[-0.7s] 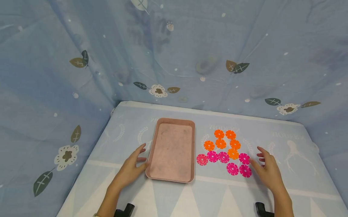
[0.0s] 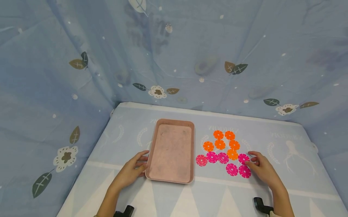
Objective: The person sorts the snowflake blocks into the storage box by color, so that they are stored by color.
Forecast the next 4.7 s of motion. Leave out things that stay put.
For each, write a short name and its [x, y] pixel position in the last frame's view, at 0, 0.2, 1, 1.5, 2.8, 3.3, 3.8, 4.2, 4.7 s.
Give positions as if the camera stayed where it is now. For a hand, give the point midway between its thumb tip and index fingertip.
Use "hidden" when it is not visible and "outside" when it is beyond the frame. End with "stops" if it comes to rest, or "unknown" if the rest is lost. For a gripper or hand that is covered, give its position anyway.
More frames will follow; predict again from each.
magenta snowflake block: [244, 159] [244, 159] [245, 159] [245, 160] [222, 141] [207, 130] [186, 122] [172, 120] [165, 127]
right hand: [245, 159] [244, 160] [248, 159] [250, 159] [226, 138] [210, 128] [189, 120] [174, 119] [167, 126]

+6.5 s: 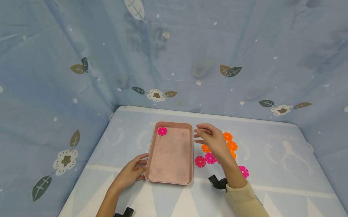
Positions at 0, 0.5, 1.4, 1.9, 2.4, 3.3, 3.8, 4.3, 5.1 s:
magenta snowflake block: [244, 172] [244, 172] [244, 172] [244, 172] [242, 172] [243, 171] [244, 170] [235, 156] [213, 129]
right hand: [195, 129] [216, 141] [246, 160] [247, 167] [244, 171] [248, 171] [248, 168] [239, 153] [217, 126]

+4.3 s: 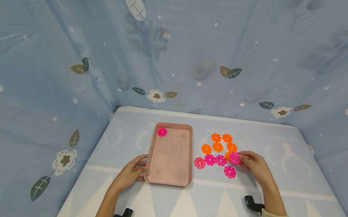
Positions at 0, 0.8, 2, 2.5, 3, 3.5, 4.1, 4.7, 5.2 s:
magenta snowflake block: [235, 158] [213, 130] [172, 127] [173, 132] stops
right hand: [238, 155] [216, 128] [174, 126] [174, 129] [176, 128] [186, 124] [209, 135] [228, 149] [233, 157]

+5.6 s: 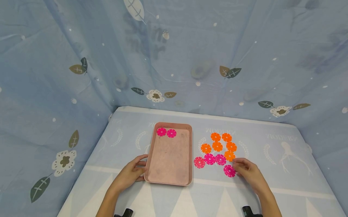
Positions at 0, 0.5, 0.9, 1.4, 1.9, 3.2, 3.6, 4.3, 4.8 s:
magenta snowflake block: [229, 171] [229, 171] [230, 172] [231, 171] [230, 170] [205, 140] [196, 131] [184, 128] [182, 133]
right hand: [231, 163] [229, 170] [230, 170] [232, 167] [232, 166] [209, 137] [199, 128] [187, 127] [186, 129]

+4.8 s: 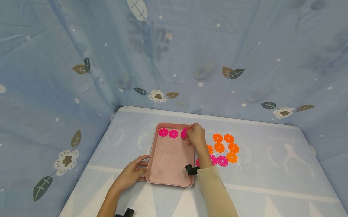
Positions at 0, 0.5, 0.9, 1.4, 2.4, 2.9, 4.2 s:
right hand: [188, 129] [188, 128] [191, 126] [199, 131] [209, 152] [219, 159] [223, 161]

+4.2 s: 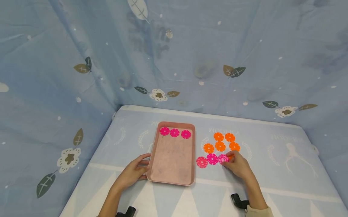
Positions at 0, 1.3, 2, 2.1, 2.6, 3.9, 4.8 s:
magenta snowflake block: [223, 160] [223, 160] [220, 155] [218, 154] [210, 147] [171, 131] [163, 141]
right hand: [224, 160] [227, 159] [222, 153] [221, 151] [213, 144] [173, 128] [165, 138]

